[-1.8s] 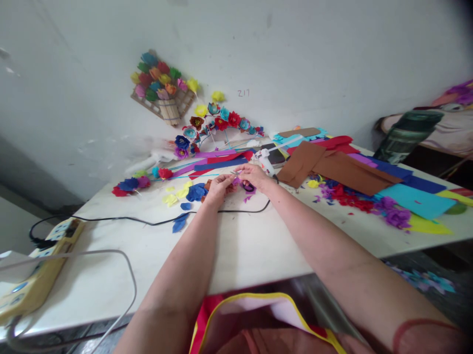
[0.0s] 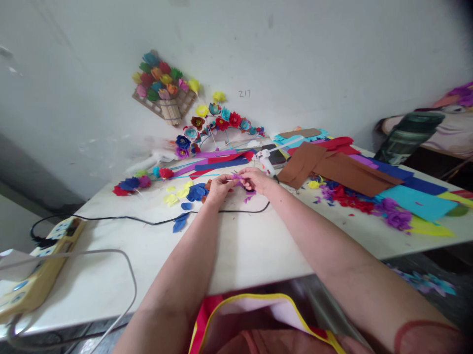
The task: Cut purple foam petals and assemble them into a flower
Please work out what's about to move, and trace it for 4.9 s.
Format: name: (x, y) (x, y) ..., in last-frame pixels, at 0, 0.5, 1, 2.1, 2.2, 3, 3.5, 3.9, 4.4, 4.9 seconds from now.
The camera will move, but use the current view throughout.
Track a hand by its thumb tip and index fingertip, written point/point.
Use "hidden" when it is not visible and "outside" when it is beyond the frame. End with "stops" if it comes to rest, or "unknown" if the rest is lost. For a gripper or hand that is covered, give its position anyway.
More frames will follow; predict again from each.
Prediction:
black-handled scissors: (247, 184) (247, 185) (247, 185) (247, 185) (247, 185) (246, 178) (246, 173) (246, 174) (242, 176) (239, 179)
purple foam petal piece: (236, 177) (235, 175) (234, 175) (231, 175) (230, 175) (219, 171) stops
left hand: (240, 179)/(235, 180) (237, 176)/(231, 181) (234, 174)/(231, 180) (232, 174)/(227, 181) (231, 174)/(227, 180) (222, 168)/(218, 175) (225, 171)/(223, 176) stops
right hand: (239, 177)/(240, 174) (234, 177)/(241, 180) (235, 175)/(242, 178) (243, 176)/(244, 176) (247, 176)/(247, 175) (253, 182)/(248, 176) (241, 180)/(243, 178) (237, 173)/(246, 180) (237, 176)/(242, 183) (232, 182)/(240, 187)

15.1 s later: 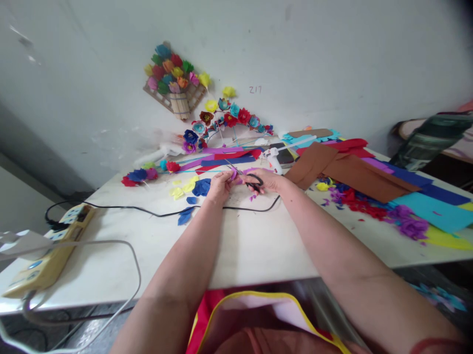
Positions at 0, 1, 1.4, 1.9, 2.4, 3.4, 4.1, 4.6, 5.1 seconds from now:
purple foam petal piece: (234, 172) (234, 173) (233, 174) (227, 171) (223, 170) (233, 171) (239, 174) stops
left hand: (234, 172)/(231, 174) (234, 171)/(229, 175) (234, 170)/(229, 174) (227, 164)/(226, 169) (225, 162)/(224, 169) (235, 168)/(235, 172) (240, 171)/(240, 174) stops
right hand: (237, 177)/(244, 184) (239, 181)/(246, 183) (242, 179)/(247, 182) (246, 175)/(255, 178) (247, 180)/(251, 187) (254, 184)/(253, 180) (241, 174)/(245, 177) (241, 176)/(244, 177) (243, 177)/(245, 178)

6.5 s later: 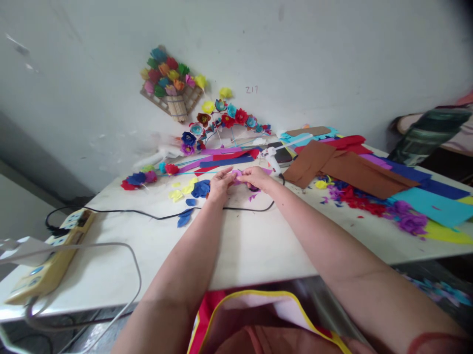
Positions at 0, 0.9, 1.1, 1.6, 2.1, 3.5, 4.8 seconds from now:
black-handled scissors: (251, 186) (250, 183) (250, 183) (249, 182) (244, 176) (250, 184) (251, 183)
purple foam petal piece: (238, 173) (239, 171) (238, 170) (227, 180) hidden hidden hidden
left hand: (237, 173)/(232, 168) (237, 172)/(235, 174) (234, 172)/(233, 173) (222, 177)/(223, 178) (220, 181)/(219, 174) (230, 179)/(231, 169) (241, 175)/(238, 172)
right hand: (239, 179)/(243, 182) (235, 176)/(244, 178) (237, 176)/(243, 178) (248, 174)/(244, 174) (243, 181)/(242, 182) (243, 173)/(242, 177) (238, 167)/(244, 173)

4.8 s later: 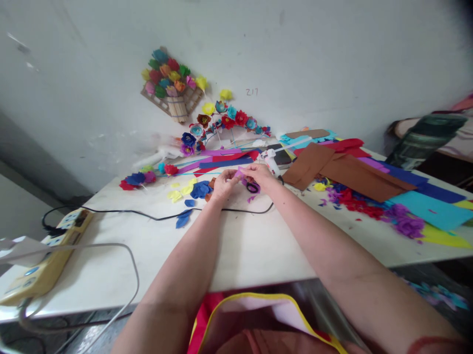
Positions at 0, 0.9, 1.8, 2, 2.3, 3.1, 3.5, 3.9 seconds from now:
right hand: (237, 169)/(244, 174) (237, 175)/(244, 175) (238, 178)/(240, 175) (238, 177)/(240, 175) (240, 177)/(241, 175) (244, 176)/(244, 174) (242, 168)/(246, 173) (240, 175)/(243, 172)

